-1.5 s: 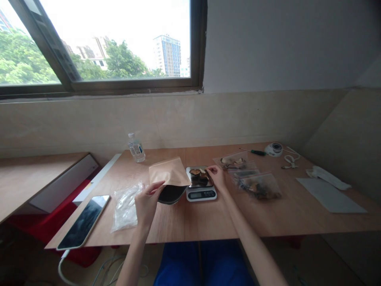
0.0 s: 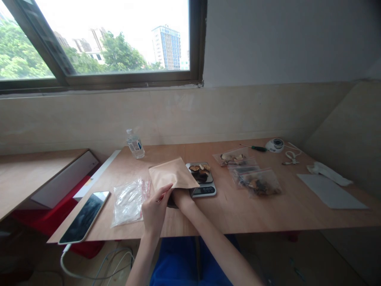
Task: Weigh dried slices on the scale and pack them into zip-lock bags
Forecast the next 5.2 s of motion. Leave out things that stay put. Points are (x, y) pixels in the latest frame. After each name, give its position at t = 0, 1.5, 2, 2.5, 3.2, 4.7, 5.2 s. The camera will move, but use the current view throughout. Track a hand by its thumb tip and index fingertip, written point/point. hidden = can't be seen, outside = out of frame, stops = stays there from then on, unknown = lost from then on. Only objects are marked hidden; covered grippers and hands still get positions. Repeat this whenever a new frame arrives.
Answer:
left hand: (171, 191)/(171, 185) (167, 188)/(167, 183) (168, 189)/(169, 185) (162, 185)/(163, 181) (164, 184)/(164, 180) (169, 187)/(169, 184) (170, 189)/(171, 185)
right hand: (165, 185)/(159, 182) (207, 180)/(208, 186) (169, 195)/(167, 199) (177, 205)/(176, 211) (190, 228)/(191, 239) unknown

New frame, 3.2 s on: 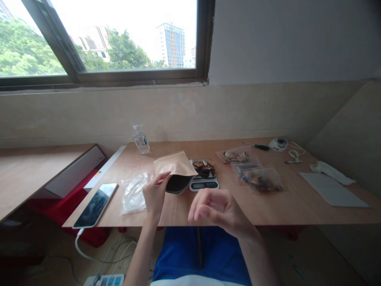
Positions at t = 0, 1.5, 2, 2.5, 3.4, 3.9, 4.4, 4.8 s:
brown kraft paper pouch: (174, 169) (175, 169) (176, 170) (175, 168) (170, 162) stops
left hand: (169, 176)/(170, 173) (174, 180)/(174, 176) (175, 181)/(176, 178) (174, 179)/(174, 175) (162, 168)/(162, 166) (163, 169)/(163, 166) stops

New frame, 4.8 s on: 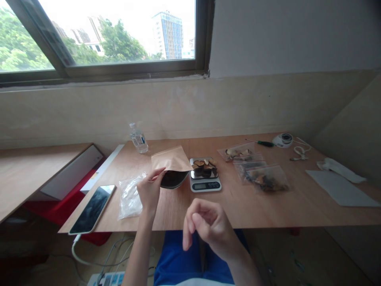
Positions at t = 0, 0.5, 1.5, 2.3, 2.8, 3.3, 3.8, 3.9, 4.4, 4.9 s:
brown kraft paper pouch: (171, 164) (168, 167) (167, 165) (170, 164) (170, 163) (165, 158) stops
clear zip-lock bag: hidden hidden hidden hidden hidden hidden (138, 194) (138, 193) (183, 174) (176, 173)
small dark dried slice: hidden hidden hidden hidden (212, 172) (229, 178) (228, 194) stops
left hand: (164, 172)/(164, 169) (162, 172)/(162, 170) (168, 175)/(169, 173) (163, 171)/(162, 168) (163, 172)/(163, 169) (156, 176)/(157, 171) (148, 189)/(146, 191) (144, 189)/(144, 191) (178, 188)/(178, 193) (173, 178)/(170, 184)
right hand: (187, 214)/(191, 231) (157, 231)/(157, 241) (173, 181)/(165, 178) (199, 176)/(193, 177) (214, 174)/(212, 169) (231, 182)/(228, 179) (229, 202)/(224, 199) (225, 203)/(219, 200) (187, 189)/(184, 192) (203, 173)/(205, 160)

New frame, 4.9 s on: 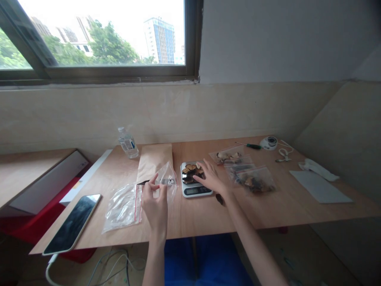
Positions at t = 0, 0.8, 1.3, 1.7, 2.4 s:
clear zip-lock bag: (167, 180) (173, 181) (175, 178) (179, 177) (174, 181)
bunch of brown dried slices: (192, 172) (191, 171) (191, 171) (189, 173) (174, 185)
left hand: (164, 185)/(161, 191) (171, 185)/(169, 192) (173, 183)/(171, 189) (177, 179)/(176, 185) (168, 182)/(168, 187)
right hand: (195, 177)/(197, 165) (202, 170)/(199, 168) (197, 162)/(197, 161) (183, 174)/(183, 170) (191, 171)/(189, 166)

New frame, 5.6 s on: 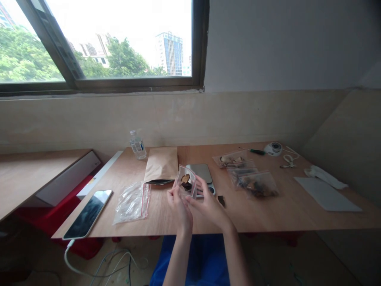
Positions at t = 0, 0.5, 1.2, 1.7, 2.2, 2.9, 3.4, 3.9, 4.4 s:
clear zip-lock bag: (187, 183) (197, 197) (193, 195) (195, 193) (196, 193) (195, 192) (197, 192) (196, 193) (195, 196)
bunch of brown dried slices: (186, 183) (198, 202) (192, 199) (193, 197) (195, 197) (195, 195) (198, 195) (197, 195) (195, 198)
right hand: (189, 197)/(194, 175) (211, 183)/(200, 183) (212, 183)/(206, 183) (217, 182)/(213, 182) (220, 181)/(216, 182) (213, 183)/(211, 184) (213, 182)/(211, 182) (208, 184)/(208, 185) (200, 190)/(198, 190)

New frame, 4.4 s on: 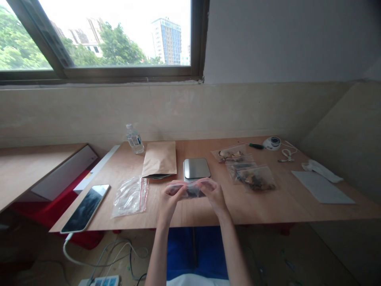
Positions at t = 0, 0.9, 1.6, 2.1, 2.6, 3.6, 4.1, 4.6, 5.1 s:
brown kraft paper pouch: (160, 159) (160, 159) (160, 159) (160, 159) (160, 159) (165, 166) (170, 169) stops
clear zip-lock bag: (192, 190) (193, 192) (192, 190) (219, 191) (259, 190) (259, 193) stops
small dark dried slice: (221, 195) (221, 195) (221, 195) (221, 195) (221, 195) (216, 184) (198, 167) (196, 170) (196, 170)
bunch of brown dried slices: (192, 192) (193, 195) (192, 193) (219, 197) (258, 194) stops
left hand: (186, 187)/(187, 186) (191, 189)/(192, 189) (185, 182)/(186, 185) (196, 174)/(209, 184) (163, 178)/(165, 166) (158, 161)/(162, 159) (162, 163)/(169, 162) (173, 173)/(177, 169) (172, 174)/(177, 170)
right hand: (198, 184)/(196, 184) (194, 187)/(194, 188) (199, 178)/(195, 181) (240, 172)/(230, 181) (275, 177)/(275, 178) (218, 184)/(214, 181) (200, 174)/(195, 173) unknown

